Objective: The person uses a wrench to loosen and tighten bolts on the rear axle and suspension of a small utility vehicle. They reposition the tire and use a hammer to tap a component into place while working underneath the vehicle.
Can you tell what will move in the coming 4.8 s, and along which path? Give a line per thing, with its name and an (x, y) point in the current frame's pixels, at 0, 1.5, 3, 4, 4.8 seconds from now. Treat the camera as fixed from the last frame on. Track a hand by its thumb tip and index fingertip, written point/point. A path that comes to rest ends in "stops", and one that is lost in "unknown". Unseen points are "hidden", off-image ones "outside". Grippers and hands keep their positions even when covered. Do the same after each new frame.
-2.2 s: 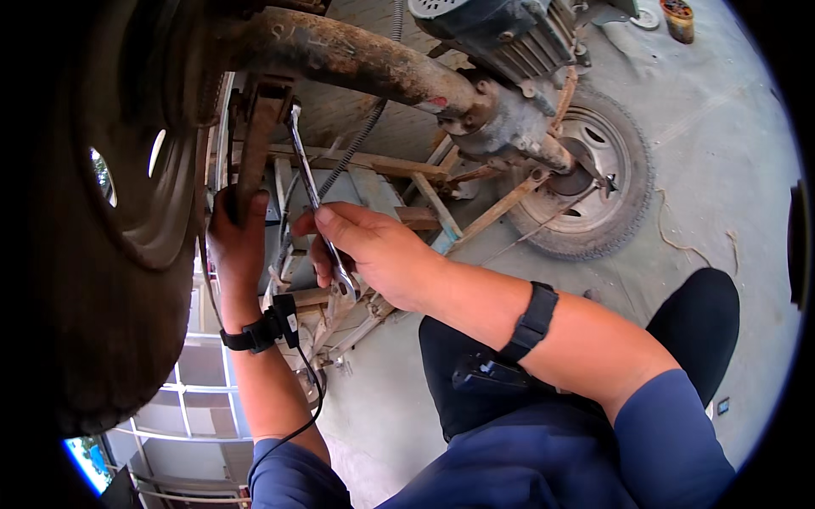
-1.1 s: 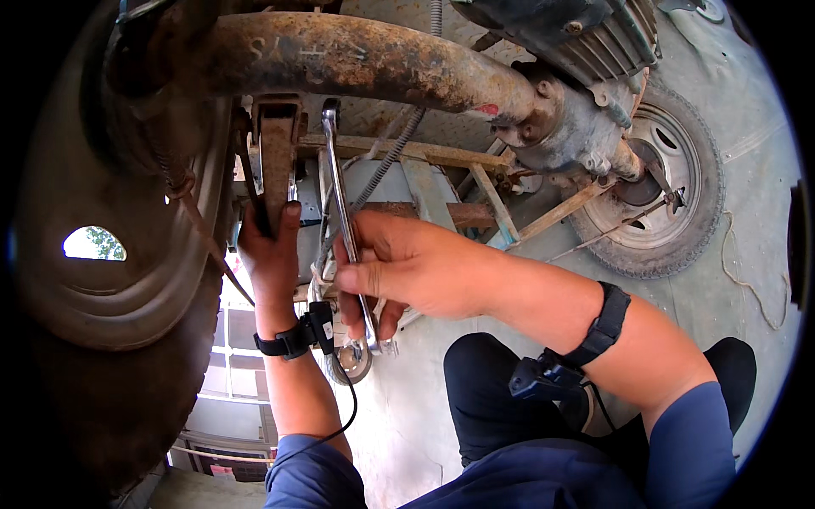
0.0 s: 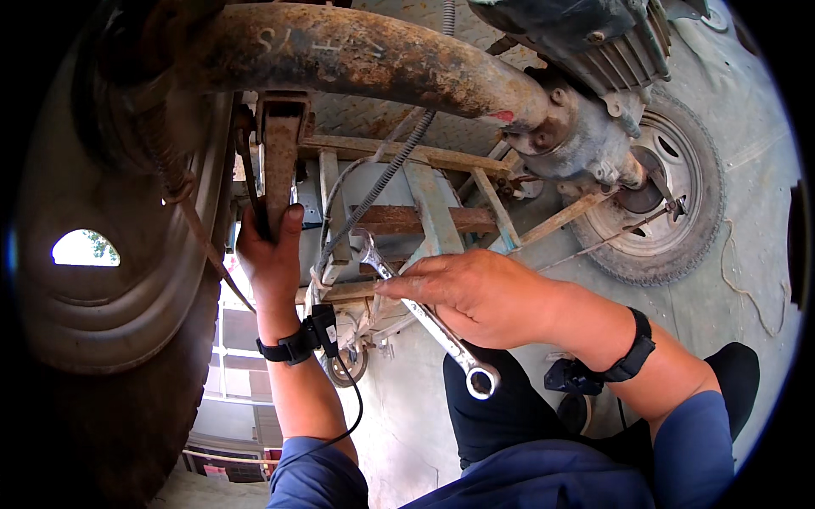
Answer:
silver combination wrench: (427, 318) (392, 177) (345, 218) (430, 190) (373, 223)
dark steel wrench: (252, 185) (259, 183) stops
right hand: (427, 308)/(389, 289) (416, 193)/(389, 154) (349, 274)/(357, 264) (444, 237)/(428, 246) (371, 265)/(383, 275)

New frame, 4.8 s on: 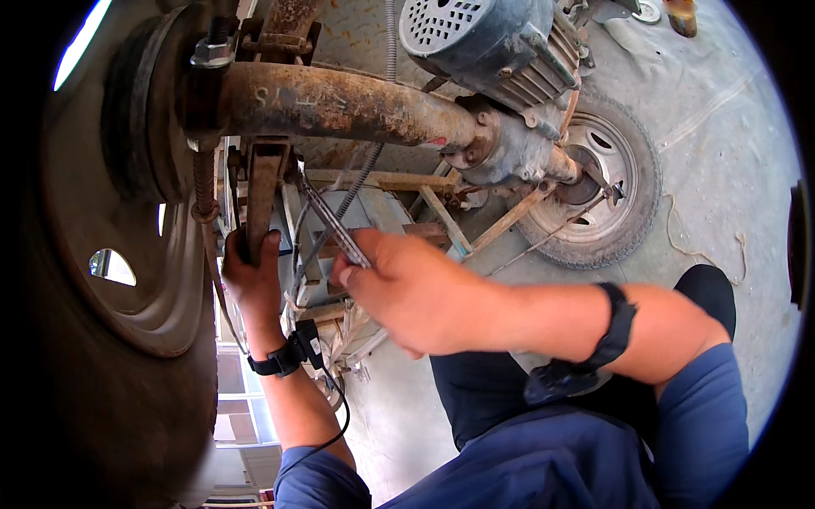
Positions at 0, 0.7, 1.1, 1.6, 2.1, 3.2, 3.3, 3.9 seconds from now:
silver combination wrench: (344, 237) (365, 228) (379, 217) (386, 209) (357, 221) (353, 230) (355, 233) (365, 221)
right hand: (346, 270)/(356, 280) (387, 279)/(378, 264) (400, 253)/(388, 263) (402, 242)/(390, 253) (372, 260)/(377, 276) (381, 270)/(370, 263) (382, 271)/(372, 269) (386, 257)/(374, 267)

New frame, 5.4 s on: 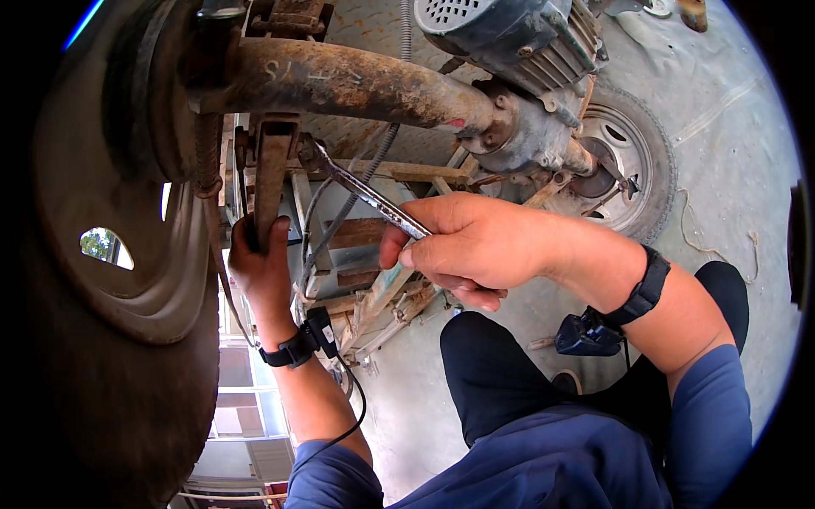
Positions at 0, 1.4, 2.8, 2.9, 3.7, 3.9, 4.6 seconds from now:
silver combination wrench: (386, 209) (383, 217) (357, 216) (355, 221) (321, 210) (338, 210) (374, 217)
right hand: (413, 256)/(400, 264) (411, 261)/(401, 262) (386, 274)/(371, 276) (380, 280)/(365, 283) (328, 256)/(328, 245) (352, 248)/(354, 238) (401, 269)/(387, 276)

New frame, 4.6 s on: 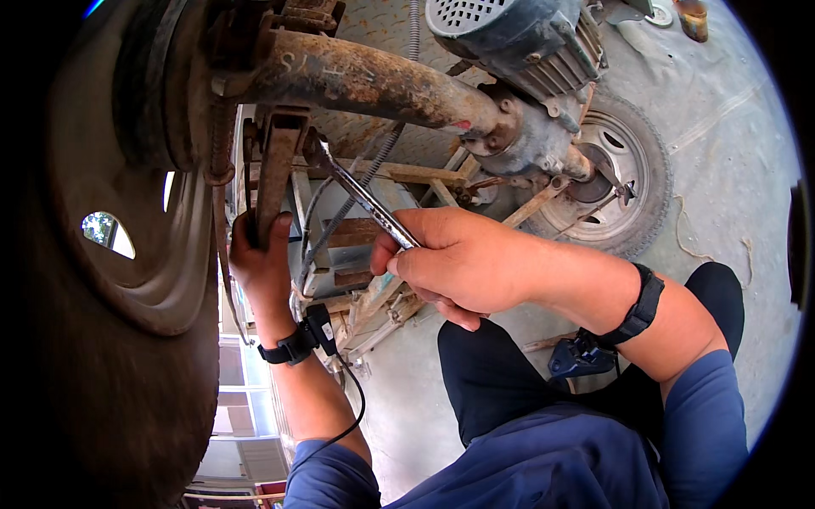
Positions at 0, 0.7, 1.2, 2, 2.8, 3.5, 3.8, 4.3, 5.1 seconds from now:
silver combination wrench: (378, 214) (338, 222) (383, 206) (379, 207) (324, 219) (384, 219) (384, 215) (387, 199) (347, 230)
dark steel wrench: (248, 191) (242, 197) (246, 193) (244, 192) (242, 210) (242, 201) (240, 200) (240, 202) (242, 207)
right hand: (405, 265)/(390, 273) (356, 277)/(351, 268) (390, 253)/(389, 242) (413, 261)/(397, 269) (335, 261)/(336, 253) (425, 270)/(411, 274) (425, 268)/(409, 278) (426, 256)/(412, 268) (373, 290)/(361, 289)

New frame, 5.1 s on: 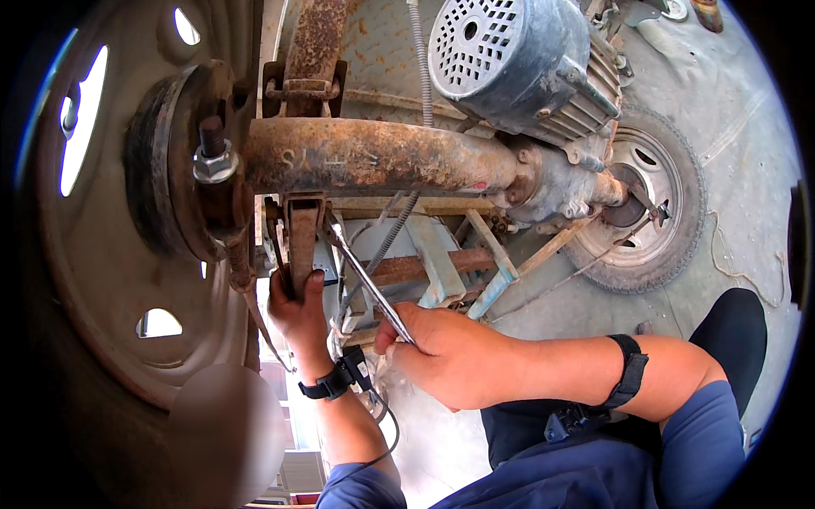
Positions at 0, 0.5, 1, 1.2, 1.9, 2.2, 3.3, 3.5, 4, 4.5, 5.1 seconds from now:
silver combination wrench: (373, 290) (363, 291) (356, 270) (367, 260) (395, 269) (396, 284) (347, 272) (337, 266) (417, 278) (406, 251) (411, 271)
dark steel wrench: (279, 256) (284, 255) (287, 262) (288, 259) (284, 251) (283, 253) (261, 253) (262, 255) (269, 243) (284, 247) (284, 250)
left hand: (316, 271)/(296, 269) (319, 272)/(297, 267) (316, 273)/(298, 267) (317, 271)/(301, 267) (317, 268)/(298, 263) (315, 270)/(289, 263) (297, 268)/(269, 261) (298, 267)/(268, 260) (304, 265)/(287, 258) (317, 265)/(301, 262) (320, 267)/(297, 261)
right hand: (397, 346)/(387, 342) (377, 351)/(371, 344) (364, 307)/(366, 295) (381, 294)/(384, 279) (424, 327)/(412, 332) (421, 336)/(414, 338) (369, 318)/(378, 320) (362, 314)/(369, 303) (443, 323)/(440, 311) (437, 311)/(426, 312) (444, 332)/(430, 334)

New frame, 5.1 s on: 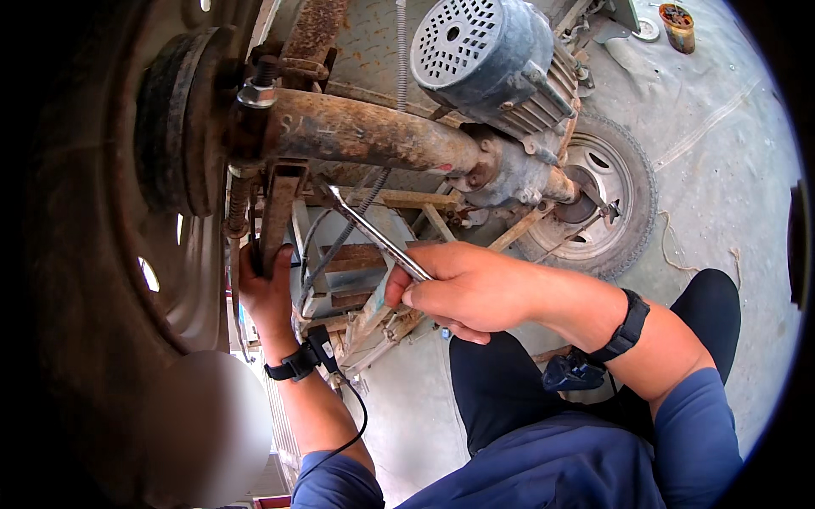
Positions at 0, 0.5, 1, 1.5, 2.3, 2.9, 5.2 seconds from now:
silver combination wrench: (382, 242) (361, 240) (343, 248) (336, 227) (597, 396) (599, 394) hidden
dark steel wrench: (252, 229) (254, 224) (252, 227) (255, 222) (266, 219) (263, 215) (254, 209)
left hand: (287, 247)/(263, 242) (283, 246)/(264, 243) (283, 247)/(263, 242) (281, 243)/(266, 239) (288, 239)/(260, 229) stops
right hand: (414, 299)/(399, 304) (392, 296)/(380, 301) (362, 301)/(352, 303) (355, 271)/(355, 263) (623, 408)/(622, 397) (618, 411)/(620, 404) unknown

